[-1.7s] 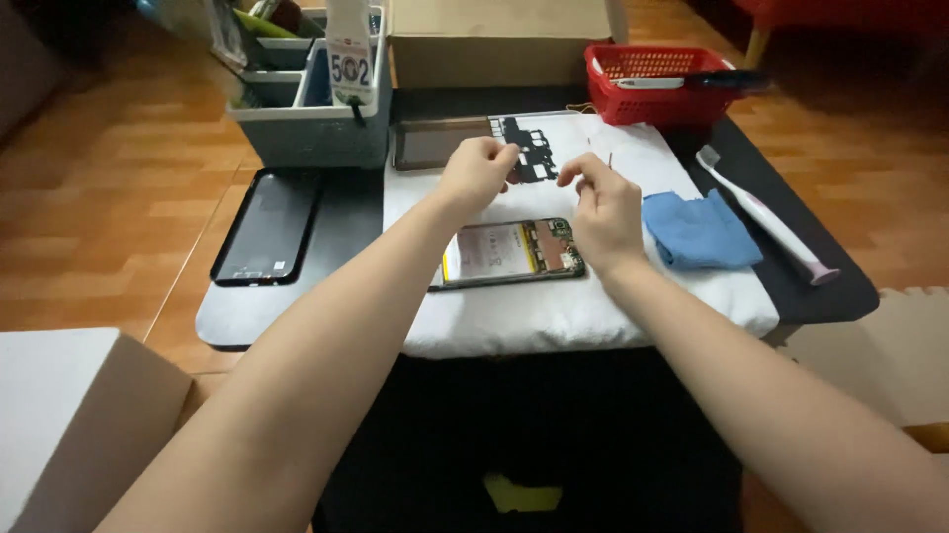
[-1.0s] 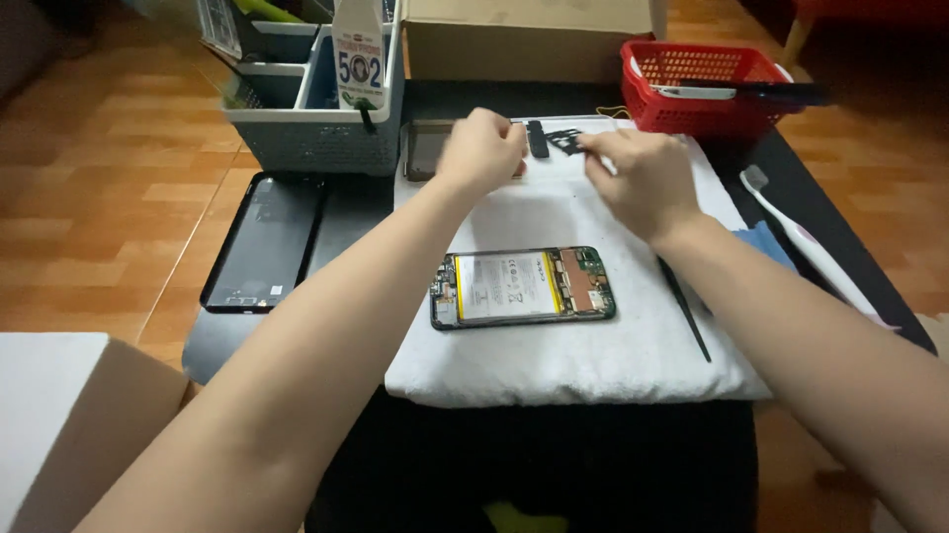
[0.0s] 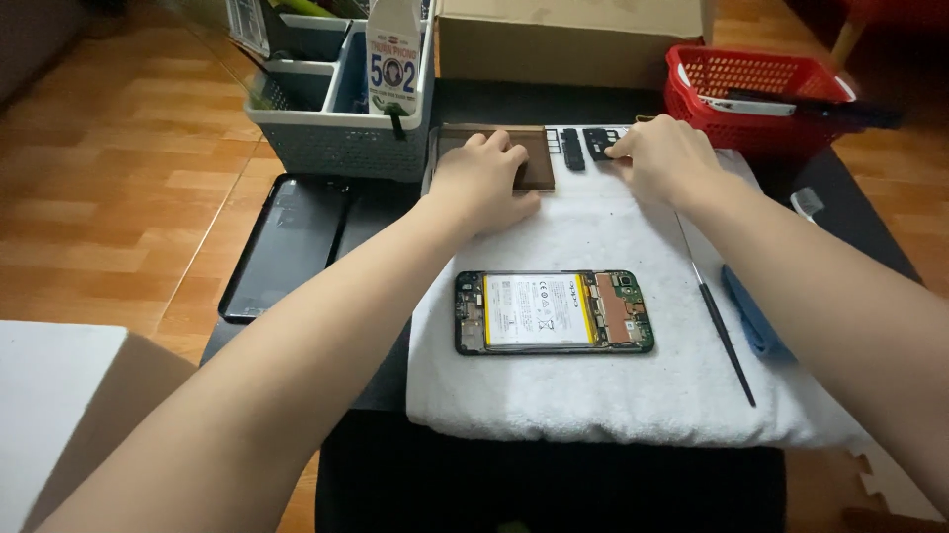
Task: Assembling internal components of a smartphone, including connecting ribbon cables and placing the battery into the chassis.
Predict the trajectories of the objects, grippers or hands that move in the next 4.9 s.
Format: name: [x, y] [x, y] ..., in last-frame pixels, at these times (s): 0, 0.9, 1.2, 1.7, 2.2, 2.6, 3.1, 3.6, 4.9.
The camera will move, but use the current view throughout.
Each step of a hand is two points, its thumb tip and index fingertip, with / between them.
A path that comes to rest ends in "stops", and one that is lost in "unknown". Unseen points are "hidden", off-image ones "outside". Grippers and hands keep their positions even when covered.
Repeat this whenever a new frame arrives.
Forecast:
small metal screwdriver bit: hidden hidden hidden hidden [628, 241] [634, 251] [648, 280] [657, 274] [664, 250]
left hand: [535, 198]/[523, 164] [536, 198]/[523, 162] [534, 155]/[535, 143] [570, 71]/[578, 55] [514, 176]/[525, 161] [504, 155]/[521, 142] [484, 240]/[499, 221] [418, 276]/[455, 268] [439, 278]/[481, 298]
right hand: [624, 167]/[611, 152] [620, 173]/[607, 154] [616, 164]/[601, 154] [631, 134]/[638, 132] [626, 232]/[624, 235] [647, 232]/[637, 240] [655, 235]/[664, 277] [677, 233]/[659, 284] [690, 228]/[670, 256]

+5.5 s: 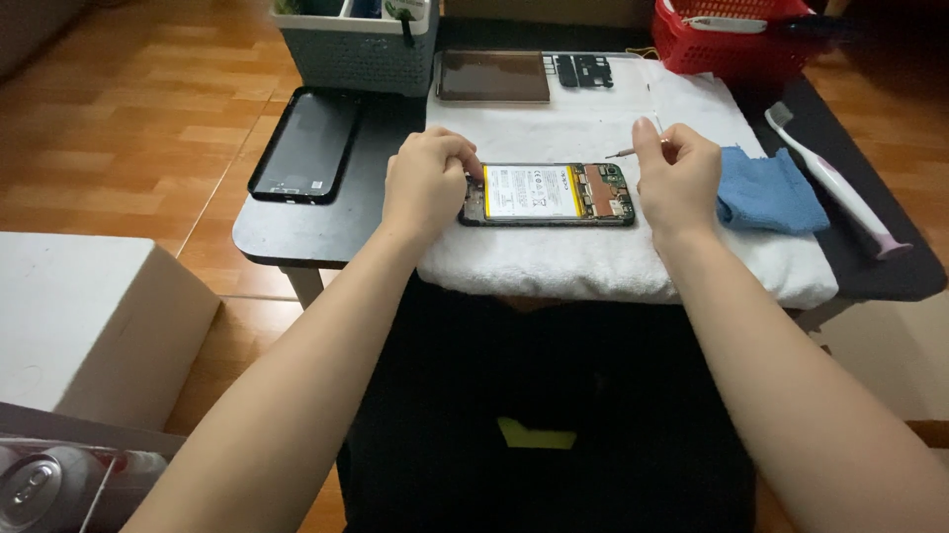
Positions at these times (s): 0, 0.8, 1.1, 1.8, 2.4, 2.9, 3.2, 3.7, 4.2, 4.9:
small metal screwdriver bit: [627, 151] [637, 185] [638, 185] [638, 183] [637, 183] [637, 180] [638, 164] [625, 155] [632, 177] [632, 177]
left hand: [448, 161]/[480, 180] [459, 167]/[480, 177] [458, 168]/[479, 179] [459, 167]/[478, 177] [458, 168]/[478, 173] [458, 169]/[479, 176] [459, 164]/[481, 177] [458, 160]/[480, 178] [456, 162]/[483, 171] [489, 172]/[503, 178]
right hand: [643, 126]/[641, 161] [645, 164]/[656, 182] [645, 166]/[659, 182] [643, 163]/[656, 181] [642, 160]/[657, 181] [642, 157]/[655, 180] [652, 128]/[655, 165] [647, 133]/[644, 140] [679, 146]/[670, 138] [668, 126]/[642, 144]

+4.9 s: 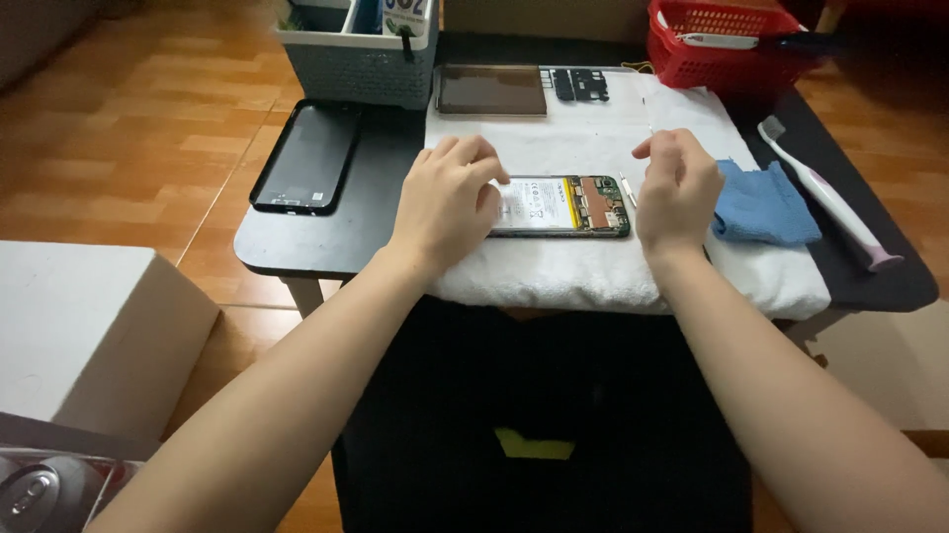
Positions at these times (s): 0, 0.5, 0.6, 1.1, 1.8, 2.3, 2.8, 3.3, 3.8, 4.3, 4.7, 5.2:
left hand: [486, 184]/[499, 190] [487, 181]/[497, 186] [484, 183]/[496, 194] [565, 184]/[563, 183] [582, 185]/[571, 177] [609, 190]/[587, 185] [603, 198]/[571, 186] [563, 205]/[540, 181] [575, 208]/[539, 183] [551, 200]/[530, 182] [548, 184]/[524, 176] [522, 178]/[516, 176]
right hand: [660, 139]/[636, 157] [668, 139]/[638, 180] [662, 136]/[631, 179] [638, 132]/[609, 181] [632, 136]/[601, 183] [612, 135]/[594, 185] [600, 150]/[597, 199] [583, 171]/[588, 182] [569, 166]/[573, 186] [561, 168]/[568, 199] [568, 169]/[567, 187] [544, 165]/[539, 174]

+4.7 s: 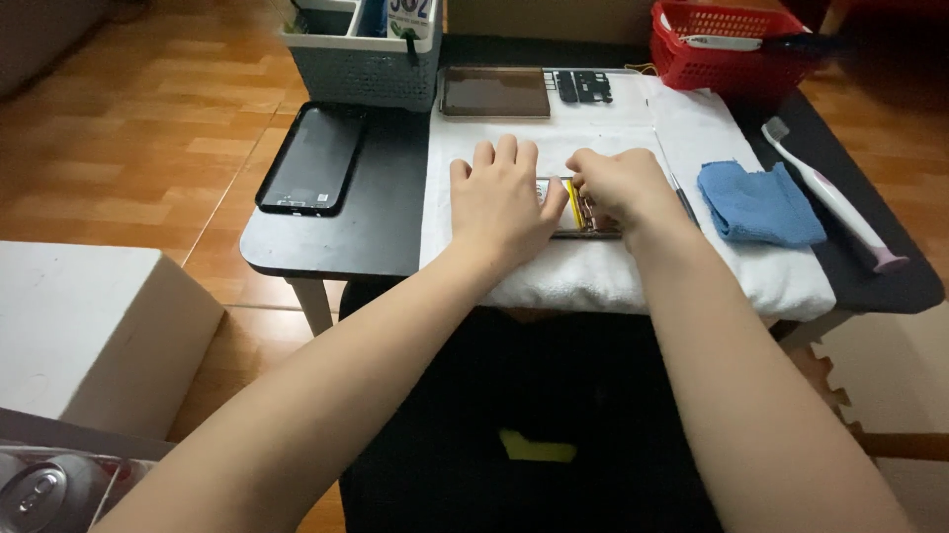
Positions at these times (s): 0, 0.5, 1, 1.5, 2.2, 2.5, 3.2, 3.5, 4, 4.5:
left hand: [552, 184]/[529, 176] [527, 179]/[520, 176] [513, 191]/[502, 183] [505, 184]/[497, 180] [506, 188]/[498, 180] [504, 188]/[496, 182] [509, 185]/[497, 181] [505, 188]/[497, 185] [502, 187]/[495, 182] [504, 181]/[494, 177]
right hand: [573, 170]/[572, 187] [549, 166]/[544, 174] [544, 170]/[546, 183] [543, 171]/[546, 182] [542, 170]/[545, 180] [540, 172]/[546, 186] [538, 171]/[545, 183] [537, 171]/[546, 185] [543, 176]/[549, 187] [546, 174]/[557, 185]

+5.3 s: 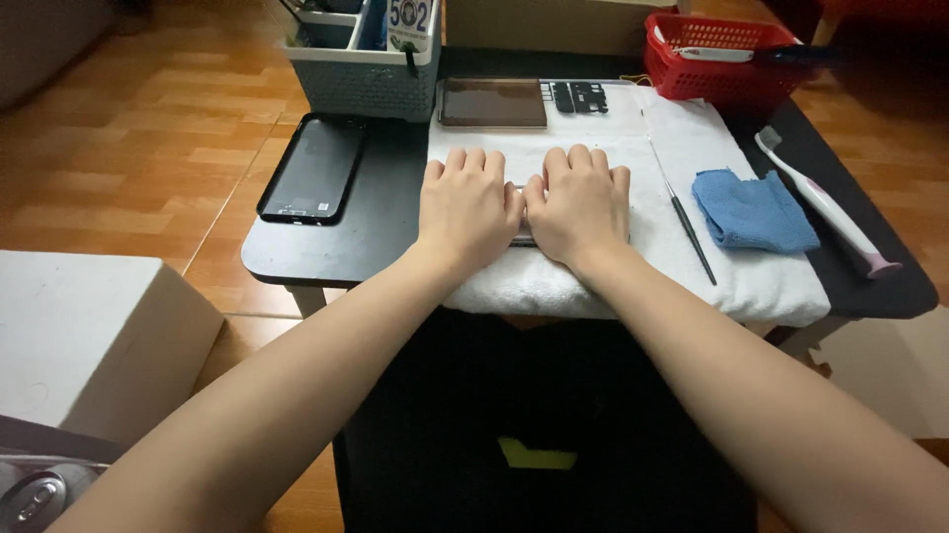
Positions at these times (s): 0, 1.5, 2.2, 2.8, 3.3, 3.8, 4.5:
right hand: [536, 179]/[551, 192] [540, 180]/[562, 193] [546, 178]/[563, 192] [538, 177]/[563, 189] [545, 181]/[562, 190] [552, 182]/[566, 189] [554, 177]/[573, 178]

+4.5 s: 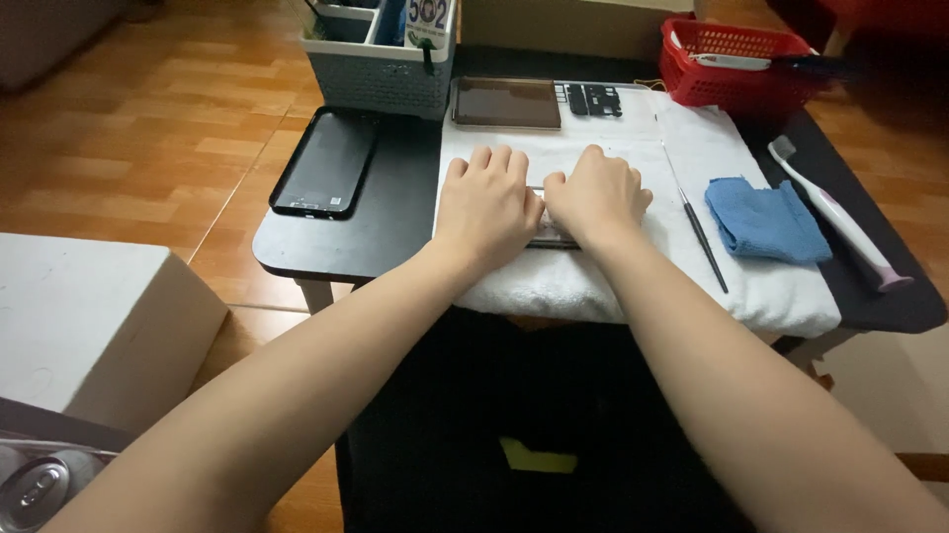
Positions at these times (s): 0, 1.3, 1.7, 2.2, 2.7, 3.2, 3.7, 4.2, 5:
small metal screwdriver bit: hidden [605, 179] [596, 181] [596, 183] [596, 185] [592, 183] [594, 183] [590, 181] [503, 175]
left hand: [523, 196]/[516, 189] [522, 195]/[518, 194] [526, 195]/[519, 191] [579, 235]/[543, 196] [577, 246]/[547, 197] [577, 246]/[547, 196] [577, 246]/[547, 196] [578, 247]/[547, 191] [473, 174]/[492, 168]
right hand: [567, 180]/[585, 181] [605, 169]/[609, 168] [591, 166]/[593, 179] [592, 160]/[616, 195] [597, 164]/[613, 195] [593, 166]/[606, 193] [592, 159]/[608, 176] [589, 160]/[601, 177] [496, 144]/[500, 165]

